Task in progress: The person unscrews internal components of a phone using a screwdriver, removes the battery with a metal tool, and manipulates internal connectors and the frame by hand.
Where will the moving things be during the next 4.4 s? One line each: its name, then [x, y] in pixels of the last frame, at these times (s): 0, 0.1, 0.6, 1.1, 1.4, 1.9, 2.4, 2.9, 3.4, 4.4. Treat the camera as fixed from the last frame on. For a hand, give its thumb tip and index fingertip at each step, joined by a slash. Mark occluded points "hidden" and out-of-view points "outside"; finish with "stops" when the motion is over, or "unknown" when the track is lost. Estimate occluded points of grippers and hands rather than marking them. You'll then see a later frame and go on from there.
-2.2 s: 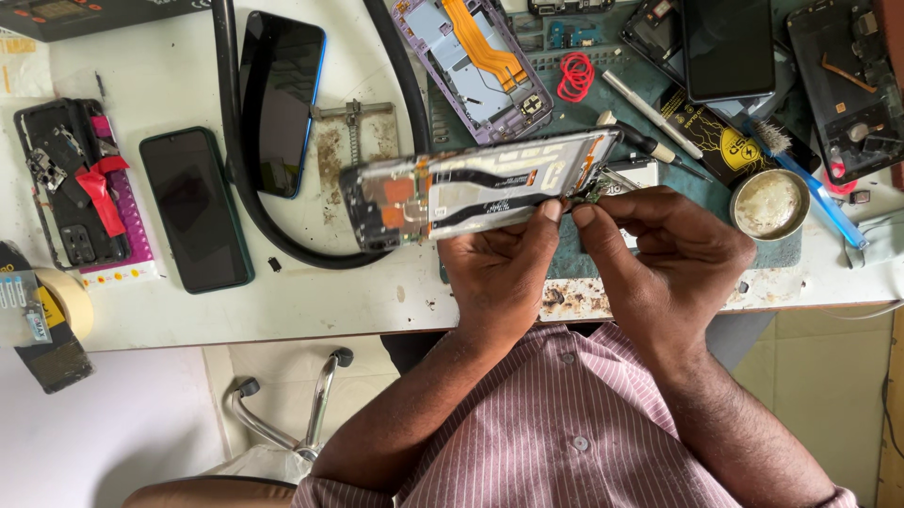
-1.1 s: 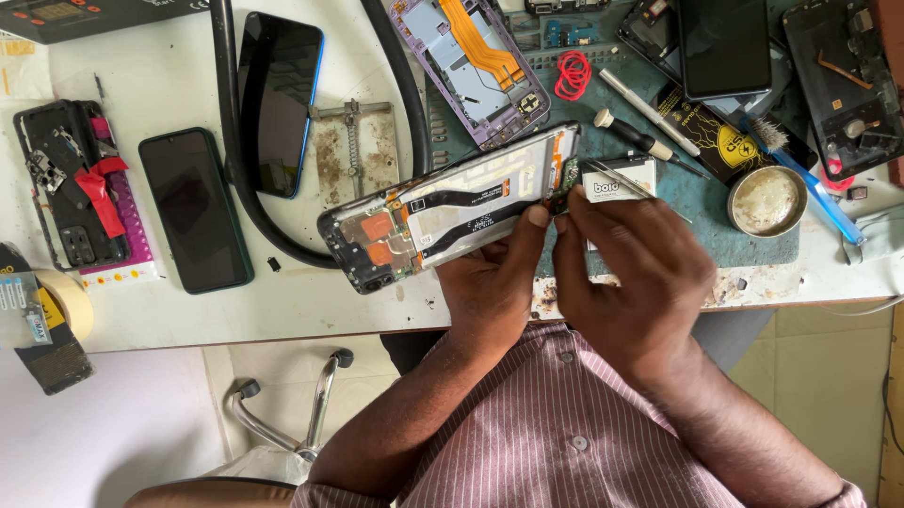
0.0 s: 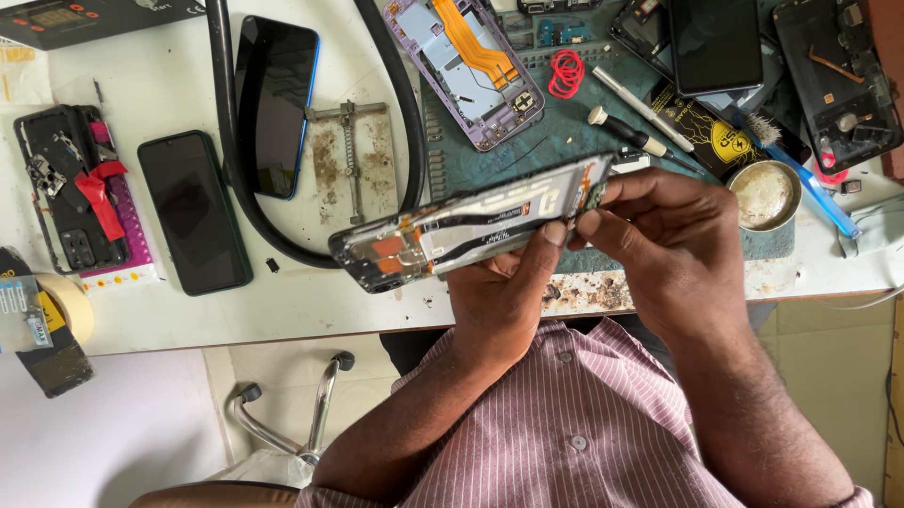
opened phone chassis with black flex cables: [473, 223] [476, 213] [555, 253] [561, 237] [572, 234] [590, 267] [603, 250] [603, 264] [613, 271] [623, 242]
left hand: [551, 237]/[552, 227] [553, 230]/[552, 224] [517, 239]/[541, 181] [596, 238]/[578, 215] [586, 233]/[567, 225] [576, 218]/[565, 209] [588, 243]/[558, 233] [577, 278]/[554, 263] [583, 294]/[580, 240] [572, 228]/[575, 191]
right hand: [590, 220]/[591, 200] [594, 210]/[593, 195] [644, 196]/[638, 179] [628, 238]/[628, 198] [625, 228]/[652, 183] [611, 241]/[630, 174] [613, 234]/[625, 210] [620, 259]/[646, 235] [623, 283]/[658, 238] [609, 226]/[648, 196]

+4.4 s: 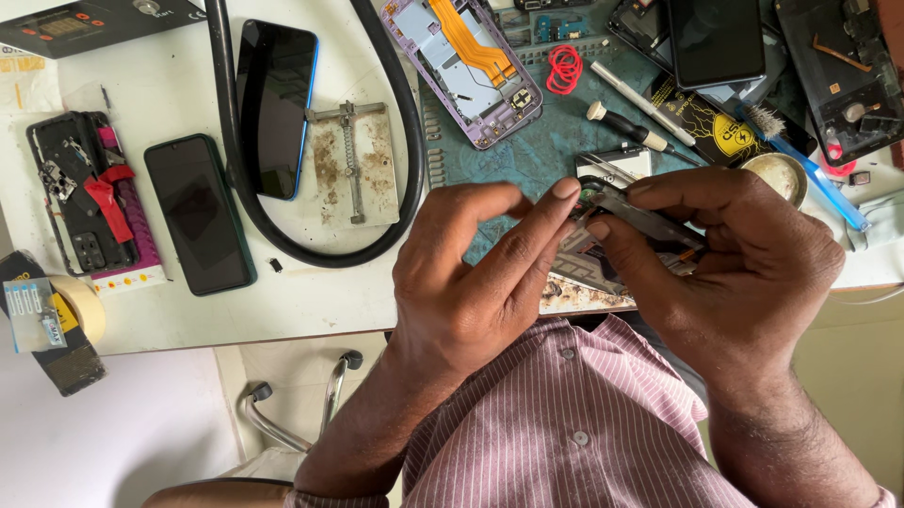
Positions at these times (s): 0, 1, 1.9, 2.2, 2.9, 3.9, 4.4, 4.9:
opened phone chassis with black flex cables: [621, 237] [610, 213] [604, 249] [598, 248] [593, 251] [621, 262] [630, 277] [614, 306]
left hand: [570, 224]/[571, 186] [540, 209]/[548, 172] [584, 264]/[578, 216] [577, 258]/[579, 212] [573, 248]/[565, 222] [593, 282]/[587, 235] [598, 294]/[594, 254] [593, 313]/[585, 284]
right hand: [608, 222]/[647, 190] [602, 201]/[630, 175] [616, 218]/[625, 193] [621, 222]/[632, 189] [616, 237]/[628, 180] [621, 266]/[670, 178] [619, 283]/[685, 205] [607, 315]/[662, 235]

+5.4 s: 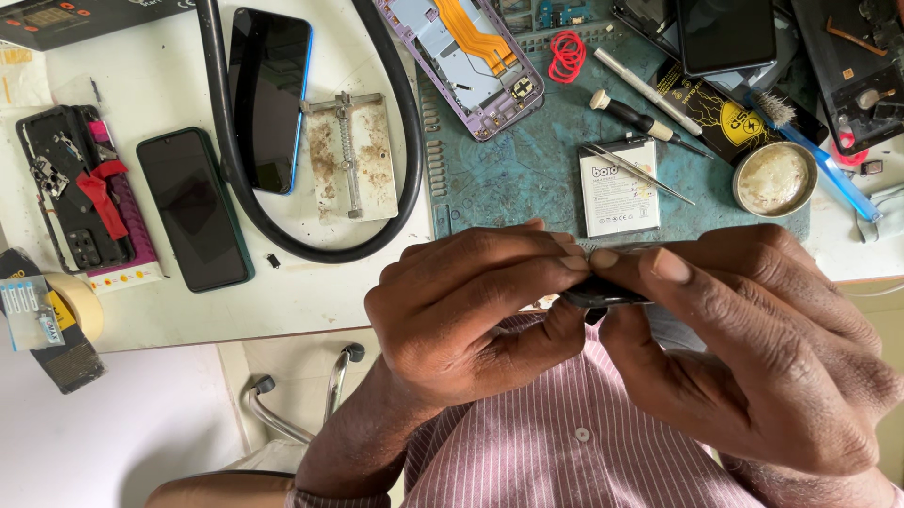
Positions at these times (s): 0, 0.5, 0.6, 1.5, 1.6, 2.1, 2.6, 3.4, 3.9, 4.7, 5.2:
opened phone chassis with black flex cables: [607, 294] [599, 287] [594, 283] [614, 269] [612, 266] [606, 217] [663, 103] [632, 108] [619, 112] [613, 122] [632, 116]
left hand: [594, 308]/[571, 271] [590, 303]/[561, 260] [589, 300]/[560, 255] [568, 271]/[573, 228] [569, 270]/[569, 235] [528, 211]/[524, 200] [552, 192]/[542, 144] [563, 230]/[572, 145] [565, 233]/[574, 155] [564, 221]/[583, 165] [563, 221]/[580, 157]
right hand: [606, 306]/[659, 239] [605, 296]/[647, 245] [605, 287]/[637, 244] [614, 265]/[660, 158] [611, 259]/[658, 159] [663, 203]/[730, 109] [625, 189]/[657, 110] [658, 177]/[685, 69] [612, 242]/[619, 225] [622, 248]/[622, 226] [626, 256]/[621, 233]

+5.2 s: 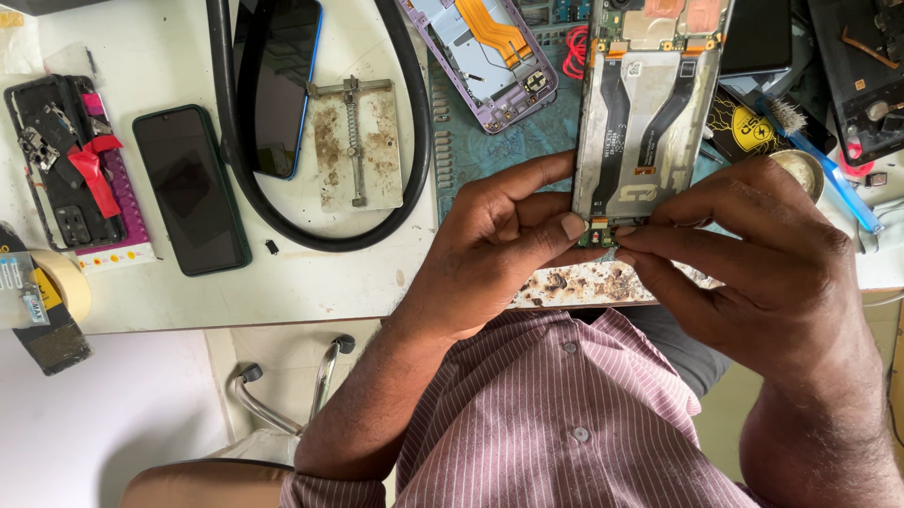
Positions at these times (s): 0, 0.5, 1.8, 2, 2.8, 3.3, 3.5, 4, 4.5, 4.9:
opened phone chassis with black flex cables: [650, 113] [624, 111] [605, 96] [621, 90] [638, 98] [652, 115] [652, 112] [636, 117] [647, 108] [654, 99]
left hand: [573, 218]/[593, 153] [590, 233]/[589, 163] [573, 231]/[559, 147] [584, 234]/[571, 154] [586, 238]/[579, 160] [591, 251]/[586, 178] [590, 250]/[588, 175] [583, 243]/[583, 179] [586, 238]/[584, 168] [554, 250]/[575, 148]
right hand: [635, 256]/[633, 232] [623, 253]/[624, 235] [618, 236]/[673, 197] [625, 236]/[673, 167] [637, 234]/[654, 219] [647, 259]/[685, 242] [647, 253]/[686, 232] [641, 256]/[679, 234] [640, 252]/[682, 233] [664, 235]/[687, 214]

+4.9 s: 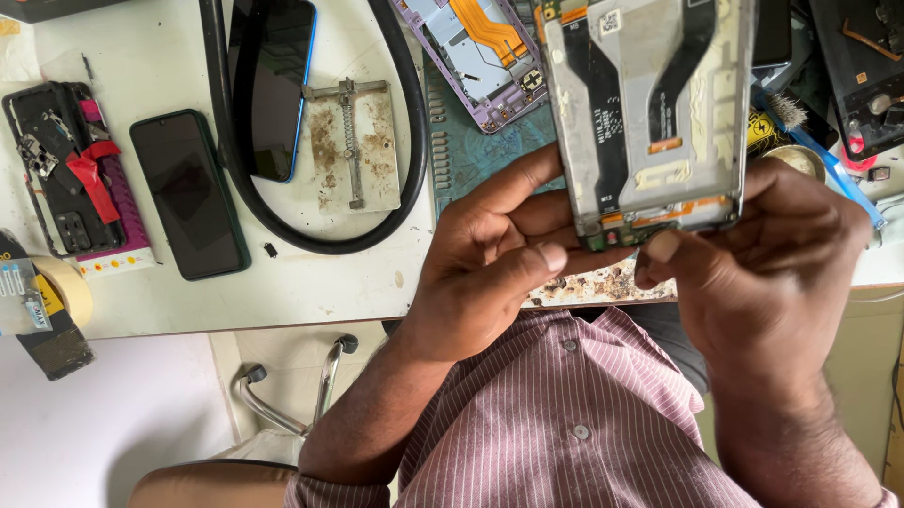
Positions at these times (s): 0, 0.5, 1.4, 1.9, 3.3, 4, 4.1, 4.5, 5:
opened phone chassis with black flex cables: [650, 96] [649, 91] [595, 100] [616, 99] [607, 93] [628, 98] [629, 98] [596, 85] [510, 83]
left hand: [551, 250]/[571, 146] [552, 259]/[569, 149] [556, 239]/[562, 142] [574, 218]/[578, 142] [582, 226]/[570, 155] [587, 224]/[573, 161] [587, 224]/[573, 161] [566, 202]/[552, 148] [517, 185]/[503, 134]
right hand: [662, 233]/[685, 212] [669, 232]/[684, 208] [652, 246]/[720, 191] [614, 232]/[623, 231] [649, 230]/[702, 128] [634, 223]/[669, 179] [633, 222]/[668, 178] [633, 205]/[657, 164] [608, 191]/[612, 175]

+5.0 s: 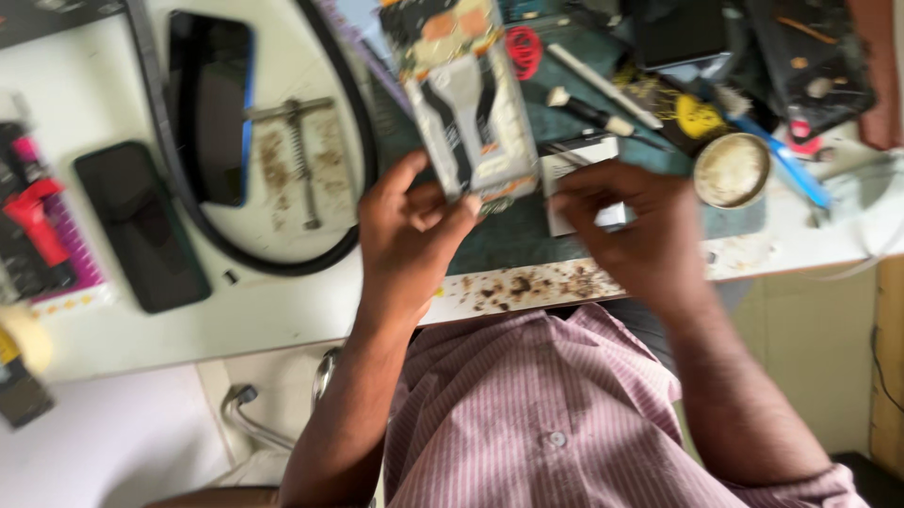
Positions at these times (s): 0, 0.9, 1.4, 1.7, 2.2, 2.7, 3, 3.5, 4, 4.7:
opened phone chassis with black flex cables: [459, 99] [488, 118] [441, 200] [448, 187] [498, 114] [446, 94] [413, 92] [356, 92] [411, 96] [458, 100]
small black plastic speaker cover: hidden hidden [629, 86] [645, 106] [678, 147] [645, 159] [639, 153] [520, 171] [556, 148] [527, 200]
left hand: [475, 200]/[459, 149] [488, 215]/[486, 174] [448, 272]/[442, 234] [459, 258]/[455, 221] [499, 216]/[493, 162] [461, 197]/[450, 145] [435, 199]/[418, 143] [394, 211]/[371, 147] [430, 206]/[414, 147] [461, 219]/[452, 145]
right hand: [567, 198]/[569, 183] [572, 214]/[576, 191] [631, 98]/[648, 80] [680, 82]/[692, 84] [678, 153]/[679, 150] [623, 163]/[624, 154] [620, 165]/[622, 138] [525, 179]/[512, 157] [546, 155]/[540, 138] [576, 172]/[582, 161]

